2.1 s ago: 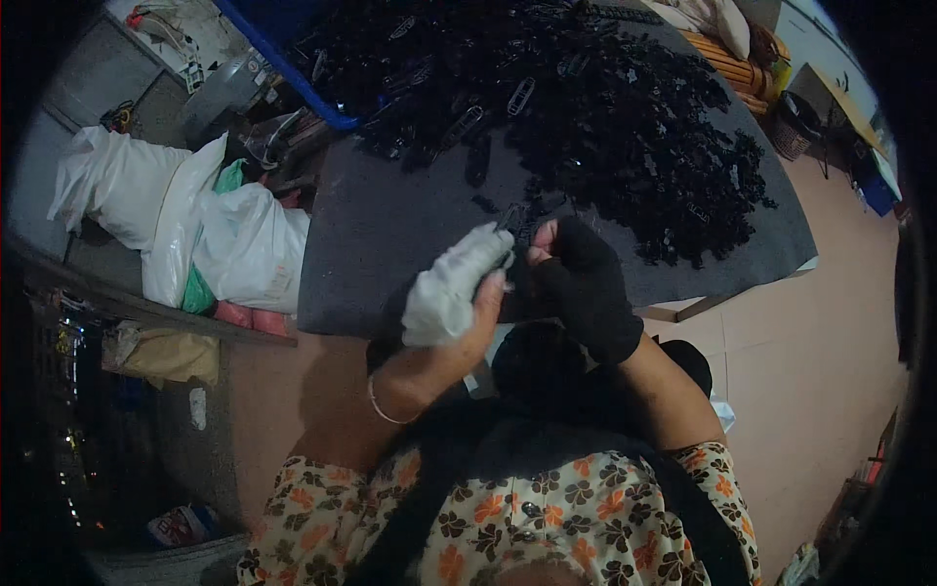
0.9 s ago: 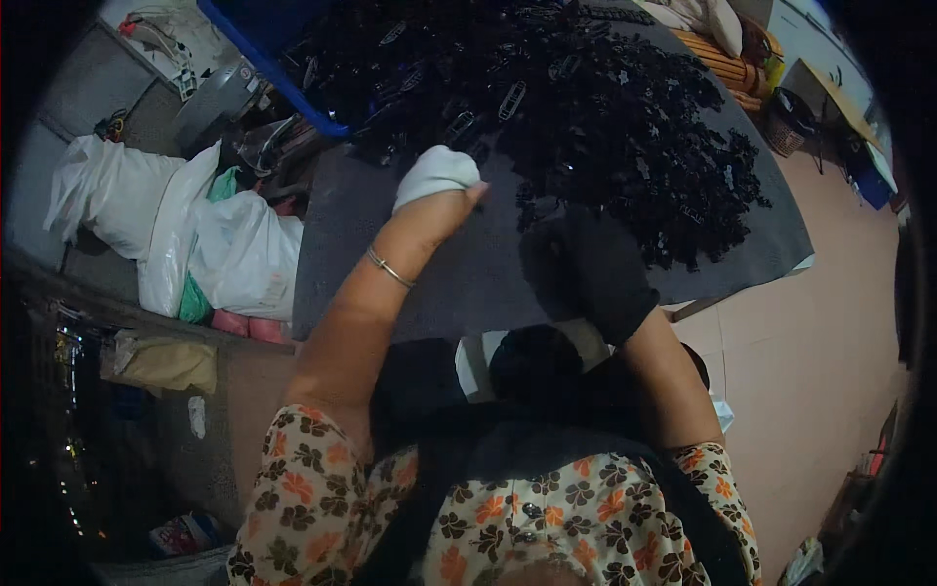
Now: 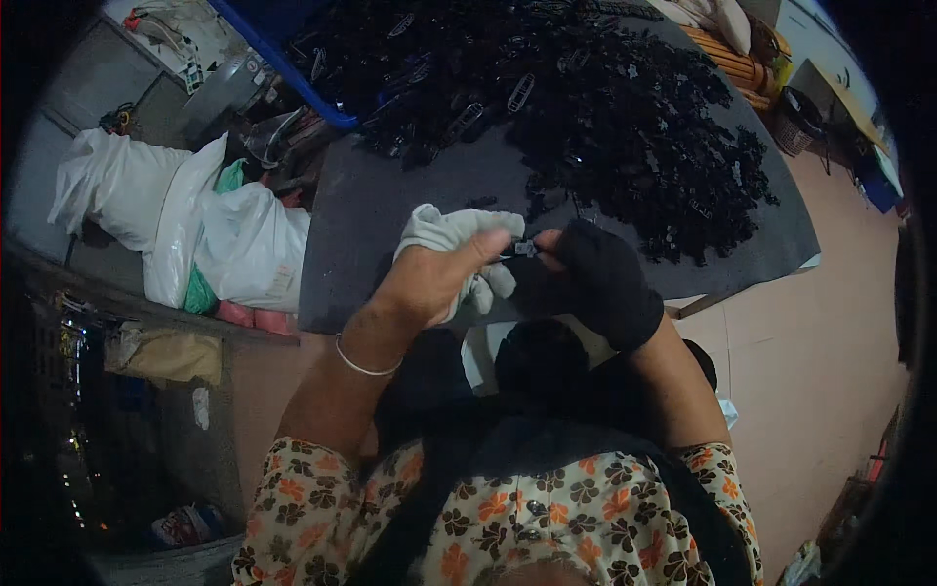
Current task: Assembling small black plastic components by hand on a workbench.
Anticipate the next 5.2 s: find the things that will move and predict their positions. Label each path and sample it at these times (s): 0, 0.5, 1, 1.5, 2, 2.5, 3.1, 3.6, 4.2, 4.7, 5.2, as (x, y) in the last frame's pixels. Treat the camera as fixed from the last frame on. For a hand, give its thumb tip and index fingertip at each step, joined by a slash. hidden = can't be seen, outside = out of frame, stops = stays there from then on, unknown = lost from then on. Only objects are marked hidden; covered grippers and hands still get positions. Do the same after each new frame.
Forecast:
black oval plastic clip: (508, 248) (524, 224) (524, 236) (501, 296) hidden hidden hidden hidden hidden hidden hidden
black oval plastic clip: hidden hidden hidden hidden hidden (507, 192) (513, 226) (513, 264) hidden hidden hidden
black oval plastic clip: hidden hidden hidden hidden hidden hidden hidden hidden hidden (536, 164) (494, 201)
left hand: (494, 235)/(512, 226) (511, 273)/(522, 240) (512, 290)/(531, 252) (499, 317)/(506, 273) (562, 157)/(568, 141) (493, 185)/(499, 185) (485, 214)/(513, 201) (509, 271)/(516, 239) (499, 211)/(517, 175) (514, 173)/(528, 139) (473, 200)/(477, 183)
right hand: (546, 260)/(538, 240) (540, 249)/(533, 251) (528, 274)/(515, 278) (522, 307)/(527, 279) (544, 227)/(545, 212) (566, 238)/(565, 217) (564, 245)/(567, 230) (536, 257)/(548, 240) (529, 283)/(538, 260) (560, 221)/(570, 200) (561, 233)/(548, 223)

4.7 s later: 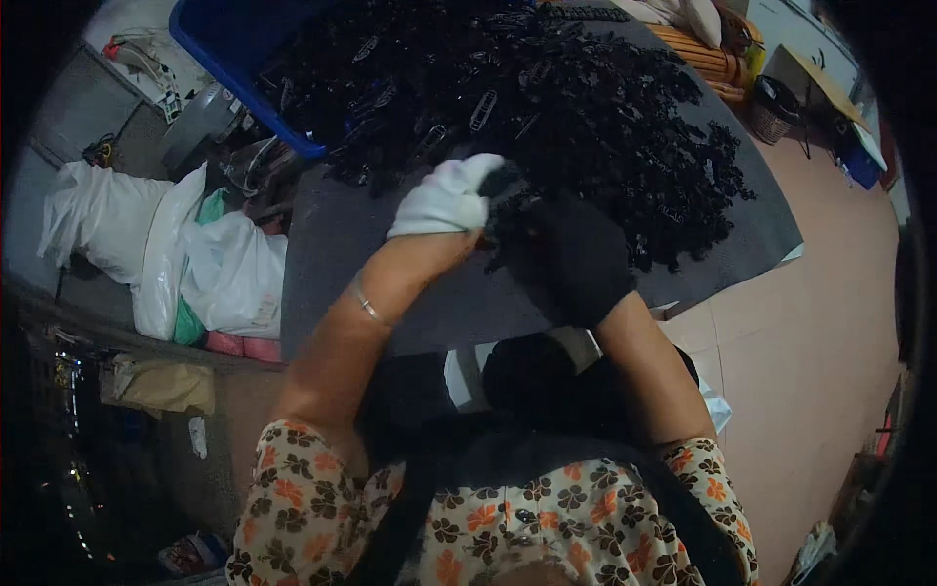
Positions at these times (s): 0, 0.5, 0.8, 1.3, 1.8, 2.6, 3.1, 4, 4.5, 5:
black oval plastic clip: (499, 183) (459, 224) (471, 256) (469, 271) (490, 247) (454, 341) hidden hidden hidden hidden
black oval plastic clip: hidden hidden hidden hidden hidden hidden hidden (460, 224) (478, 257) (472, 262)
small black plastic insert: hidden (514, 227) (494, 253) (491, 270) hidden hidden hidden hidden hidden hidden
small black plastic insert: hidden hidden hidden hidden hidden hidden hidden (517, 225) (502, 246) (495, 255)
left hand: (478, 195)/(489, 159) (438, 226)/(442, 207) (470, 263)/(477, 233) (470, 290)/(480, 253) (487, 299)/(491, 259) (456, 351)/(465, 328) (463, 203)/(467, 170) (447, 232)/(441, 194) (480, 273)/(482, 239) (477, 277)/(475, 242)
right hand: (527, 239)/(536, 217) (526, 253)/(513, 243) (513, 263)/(504, 246) (513, 290)/(505, 272) (497, 277)/(500, 272) (478, 331)/(480, 281) (504, 283)/(502, 241) (533, 244)/(521, 223) (512, 269)/(505, 249) (513, 267)/(509, 250)

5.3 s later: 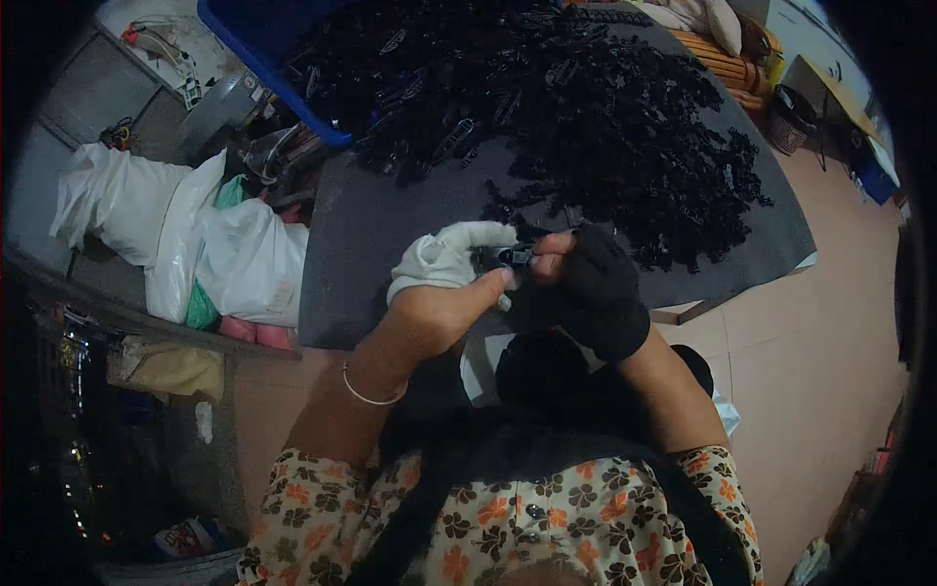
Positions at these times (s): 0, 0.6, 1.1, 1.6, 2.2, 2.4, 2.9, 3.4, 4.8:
black oval plastic clip: (501, 258) (499, 288) hidden hidden hidden hidden hidden hidden hidden
black oval plastic clip: (458, 133) (458, 133) (463, 133) (504, 224) (504, 236) (513, 258) (493, 264) (484, 320) hidden
black oval plastic clip: hidden hidden hidden (475, 148) (475, 148) (475, 148) (475, 148) (475, 148) (497, 235)
left hand: (507, 274)/(505, 236) (504, 300)/(498, 271) (442, 158)/(448, 143) (477, 219)/(488, 210) (494, 249)/(504, 227) (510, 271)/(510, 239) (486, 289)/(482, 260) (480, 328)/(486, 309) (488, 217)/(506, 211)
right hand: (540, 279)/(540, 264) (527, 296)/(527, 267) (543, 252)/(545, 225) (541, 266)/(545, 247) (550, 263)/(556, 248) (547, 251)/(553, 252) (516, 283)/(522, 277) (502, 334)/(506, 303) (545, 266)/(542, 243)

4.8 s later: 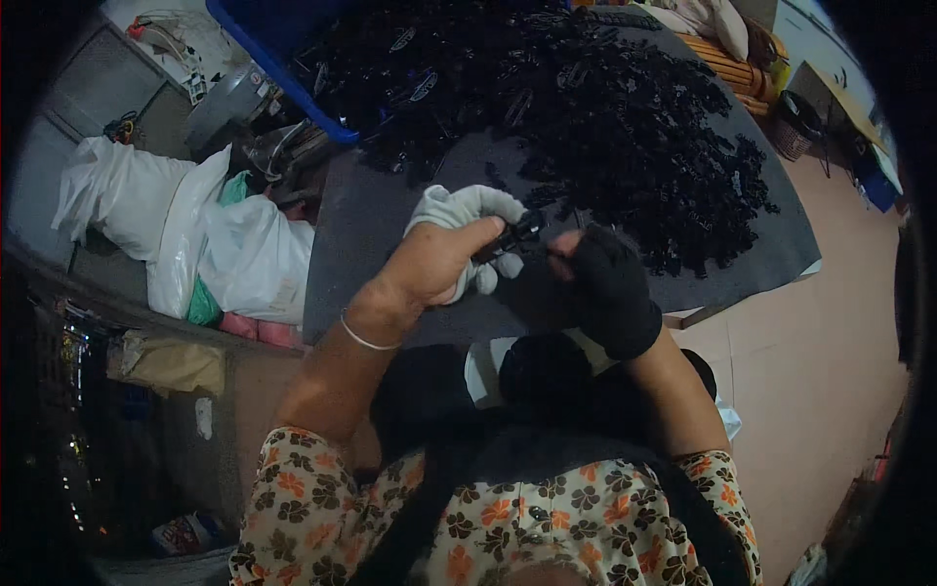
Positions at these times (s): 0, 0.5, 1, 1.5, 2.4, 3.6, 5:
black oval plastic clip: (511, 236) (525, 256) (523, 278) (506, 298) hidden hidden hidden
left hand: (501, 218)/(519, 212) (512, 233)/(537, 235) (509, 272)/(528, 254) (503, 303)/(513, 280) (544, 175)/(552, 133) (533, 228)/(556, 217) (477, 201)/(467, 168)
right hand: (557, 269)/(554, 245) (561, 282)/(556, 265) (551, 296)/(543, 277) (539, 316)/(526, 302) (579, 215)/(585, 180) (576, 256)/(573, 245) (540, 299)/(537, 275)

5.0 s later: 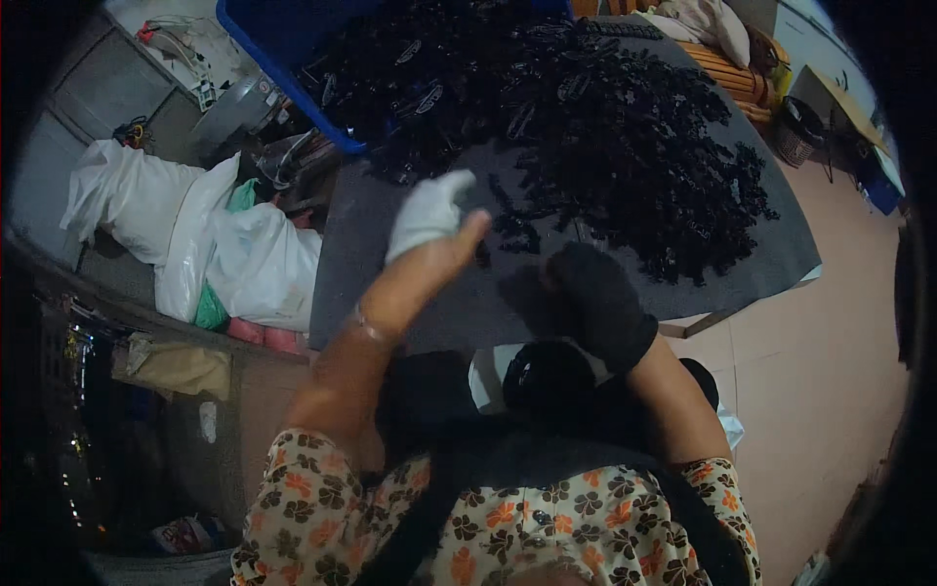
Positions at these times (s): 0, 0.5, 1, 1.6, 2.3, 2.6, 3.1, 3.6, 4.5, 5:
black oval plastic clip: hidden (454, 180) (503, 253) (512, 275) (510, 272) (529, 259) (507, 290) (502, 329) hidden hidden
black oval plastic clip: hidden hidden (429, 183) (429, 183) (429, 183) (429, 183) (429, 183) (429, 183) (468, 236) (500, 272)
small black plastic insert: hidden hidden hidden hidden hidden hidden hidden hidden (550, 232) (525, 269)
left hand: (475, 212)/(465, 179) (443, 197)/(451, 175) (490, 263)/(492, 230) (519, 292)/(521, 256) (517, 285)/(516, 250) (522, 290)/(520, 256) (497, 305)/(492, 277) (489, 337)/(492, 313) (458, 246)/(458, 218) (504, 281)/(504, 242)
right hand: (537, 308)/(534, 284) (553, 293)/(557, 273) (551, 273)/(546, 254) (555, 289)/(554, 278) (558, 289)/(557, 280) (554, 269)/(557, 266) (536, 291)/(543, 256) (527, 343)/(531, 315) (564, 251)/(556, 238) (541, 293)/(533, 279)

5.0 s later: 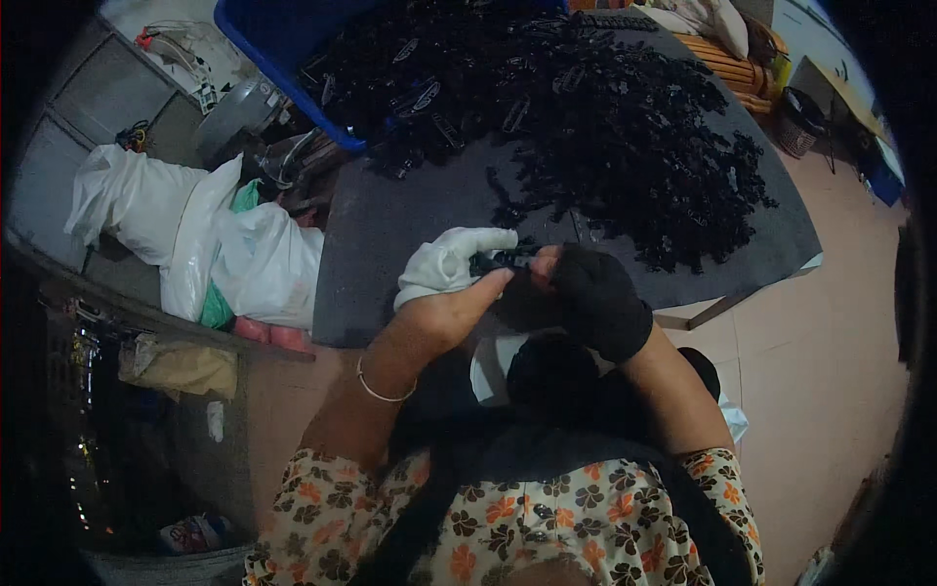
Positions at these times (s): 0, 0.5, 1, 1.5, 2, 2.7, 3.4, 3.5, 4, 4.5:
black oval plastic clip: (501, 261) (500, 268) (505, 300) hidden hidden hidden hidden hidden hidden hidden
black oval plastic clip: hidden hidden hidden hidden (441, 181) (499, 258) (520, 247) (515, 251) (492, 297) hidden
left hand: (506, 271)/(505, 234) (510, 279)/(514, 246) (500, 308)/(505, 285) (448, 163)/(432, 136) (447, 183)/(448, 173) (501, 274)/(510, 241) (521, 302)/(526, 262) (517, 309)/(518, 262) (491, 319)/(498, 280) (445, 238)/(446, 196)
right hand: (542, 283)/(534, 268) (547, 289)/(536, 273) (521, 311)/(522, 282) (528, 267)/(523, 234) (524, 273)/(520, 259) (545, 277)/(537, 260) (531, 279)/(533, 276) (523, 289)/(526, 284) (521, 281)/(531, 264) (520, 316)/(524, 291)

